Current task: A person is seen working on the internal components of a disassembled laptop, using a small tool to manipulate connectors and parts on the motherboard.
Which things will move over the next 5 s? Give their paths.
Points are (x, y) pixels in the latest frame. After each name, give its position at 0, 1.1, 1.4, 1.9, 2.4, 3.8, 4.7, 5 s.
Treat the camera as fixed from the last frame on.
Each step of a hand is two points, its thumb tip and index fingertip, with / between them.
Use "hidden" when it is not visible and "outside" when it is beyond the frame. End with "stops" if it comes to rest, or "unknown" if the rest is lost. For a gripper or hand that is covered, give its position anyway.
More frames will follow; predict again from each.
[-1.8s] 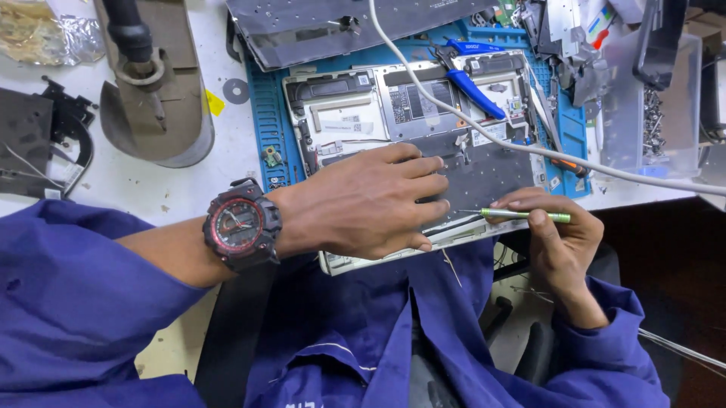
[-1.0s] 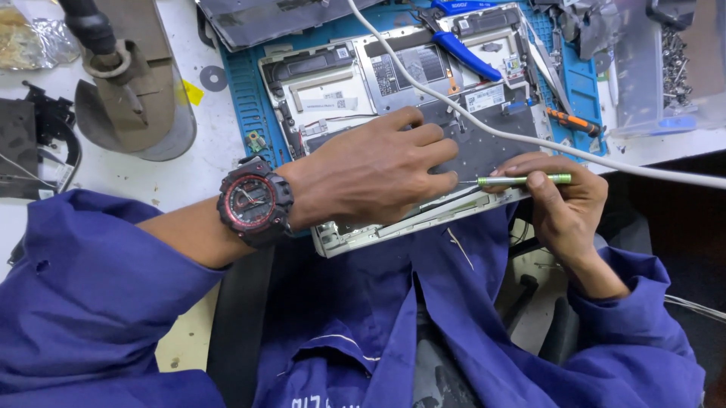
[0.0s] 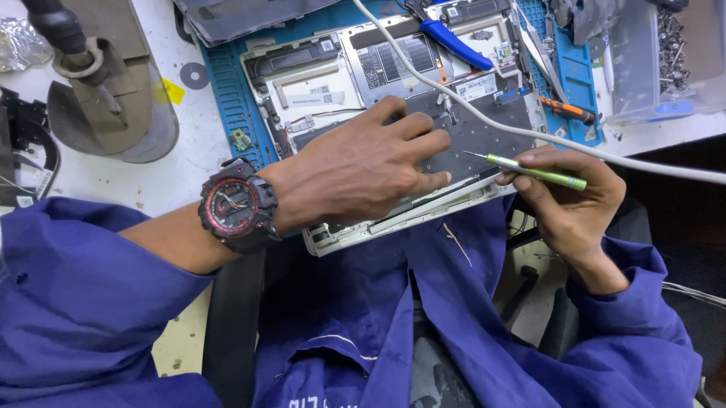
green precision screwdriver: (529, 171) (505, 168) (506, 167) (506, 168) (501, 180) (469, 181) (487, 186) (407, 247)
left hand: (424, 179)/(442, 174) (417, 170)/(438, 169) (419, 169)/(435, 171) (417, 169)/(434, 170) (422, 172)/(434, 171) (419, 164)/(413, 173) (377, 55)/(436, 58) (385, 41)/(418, 37)
right hand: (517, 176)/(529, 161) (493, 174)/(527, 153) (492, 173)/(527, 152) (492, 176)/(530, 156) (481, 180)/(533, 167) (457, 182)/(469, 166) (464, 193)/(524, 155) (379, 263)/(391, 239)

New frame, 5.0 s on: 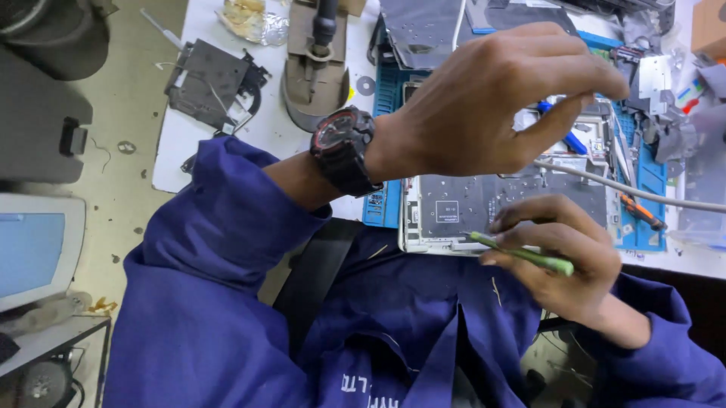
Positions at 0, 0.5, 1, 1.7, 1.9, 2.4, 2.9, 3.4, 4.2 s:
green precision screwdriver: (514, 252) (560, 174) hidden hidden hidden hidden (433, 213) (429, 210) (427, 209)
left hand: (587, 93)/(619, 95) (584, 99)/(607, 103) (578, 115)/(594, 120) (580, 114)/(589, 115) (581, 116)/(598, 116) (576, 112)/(596, 106) (584, 112)/(607, 103) (588, 109)/(610, 108) (591, 106)/(607, 107)
right hand: (484, 259)/(501, 242) (530, 172)/(537, 154) (511, 169)/(540, 150) (491, 170)/(512, 158) (493, 171)/(510, 176) (485, 171)/(530, 141) (443, 227)/(430, 205) (440, 221)/(423, 203) (438, 220)/(420, 202)

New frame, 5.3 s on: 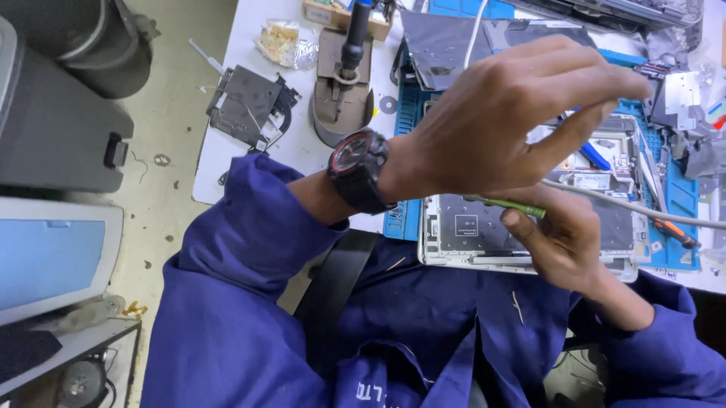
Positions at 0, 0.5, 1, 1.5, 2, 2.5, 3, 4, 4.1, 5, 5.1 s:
green precision screwdriver: (504, 204) (508, 188) (483, 183) (482, 184) (483, 183) (515, 196) (498, 160) (488, 152) (491, 150) (511, 158) (510, 157)
left hand: (606, 108)/(641, 91) (479, 187)/(491, 150) (467, 208)/(455, 148) (468, 209)/(453, 159) (469, 208)/(454, 166) (465, 201)/(455, 168) (462, 204)/(460, 142) (460, 214)/(457, 132) (460, 215)/(456, 133) (445, 185)/(445, 174) (446, 187)/(446, 173)
right hand: (508, 216)/(493, 192) (516, 202)/(503, 179) (516, 206)/(489, 188) (516, 207)/(486, 188) (516, 207)/(487, 188) (516, 209)/(516, 186) (493, 176)/(508, 143) (488, 164)/(511, 138) (489, 164)/(516, 137) (510, 167)/(542, 143) (509, 167)/(541, 143)

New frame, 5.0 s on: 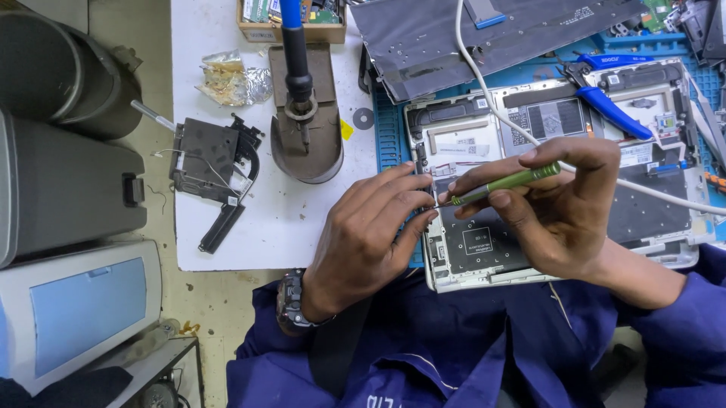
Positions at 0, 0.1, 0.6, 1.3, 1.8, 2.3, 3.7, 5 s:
green precision screwdriver: (499, 186) (498, 185) (502, 188) (519, 206) outside outside outside (723, 327)
left hand: (433, 213)/(430, 201) (434, 215)/(431, 201) (433, 214)/(431, 204) (442, 203)/(441, 196) outside outside outside (624, 345)/(627, 315)
right hand: (502, 194)/(535, 166) (501, 194)/(534, 167) (506, 196)/(541, 171) (525, 219)/(561, 199) outside outside outside outside

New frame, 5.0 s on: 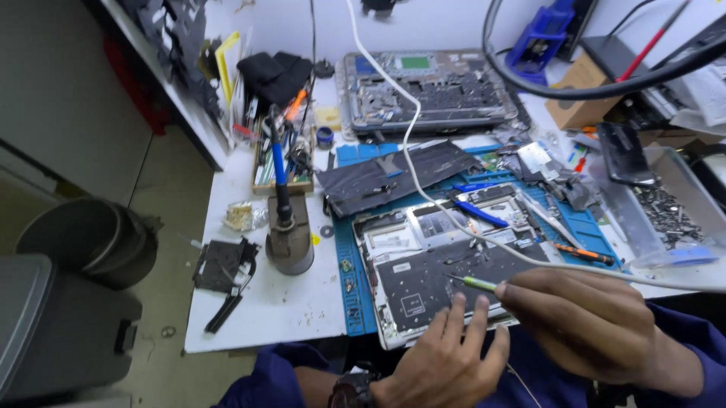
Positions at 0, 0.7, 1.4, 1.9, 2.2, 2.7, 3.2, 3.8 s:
left hand: (501, 347)/(502, 329) (430, 307)/(431, 295) (433, 311)/(436, 299) (436, 311)/(439, 290) (435, 309)/(439, 288) (433, 313)/(439, 289) (431, 308)/(440, 281) (432, 312)/(442, 297)
right hand: (525, 321)/(506, 293) (391, 272)/(390, 269) (389, 275)/(387, 271) (374, 274)/(389, 268) (371, 273)/(387, 262) (392, 272)/(388, 259) (409, 257)/(390, 260) (395, 264)/(385, 269)

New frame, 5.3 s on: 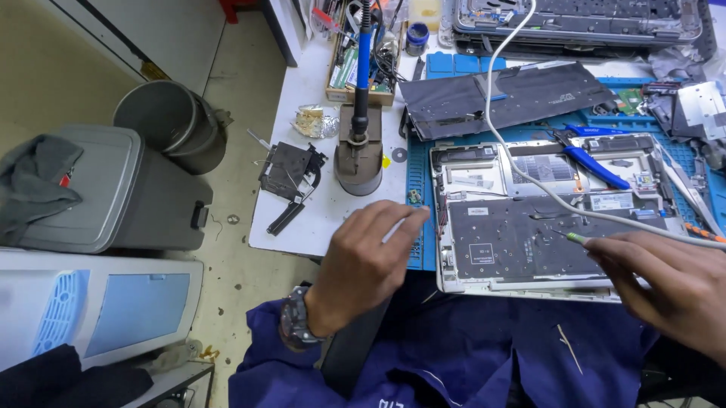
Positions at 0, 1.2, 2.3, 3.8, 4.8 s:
green precision screwdriver: (583, 240) (572, 233) (458, 234) (459, 240) (573, 229)
left hand: (400, 232)/(423, 208) (408, 232)/(422, 218) (387, 231)/(420, 214) (394, 234)/(412, 242) (441, 241)/(447, 216)
right hand: (602, 264)/(587, 246) (605, 262)/(580, 233) (469, 234)/(447, 228) (472, 240)/(449, 235) (589, 240)/(568, 218)

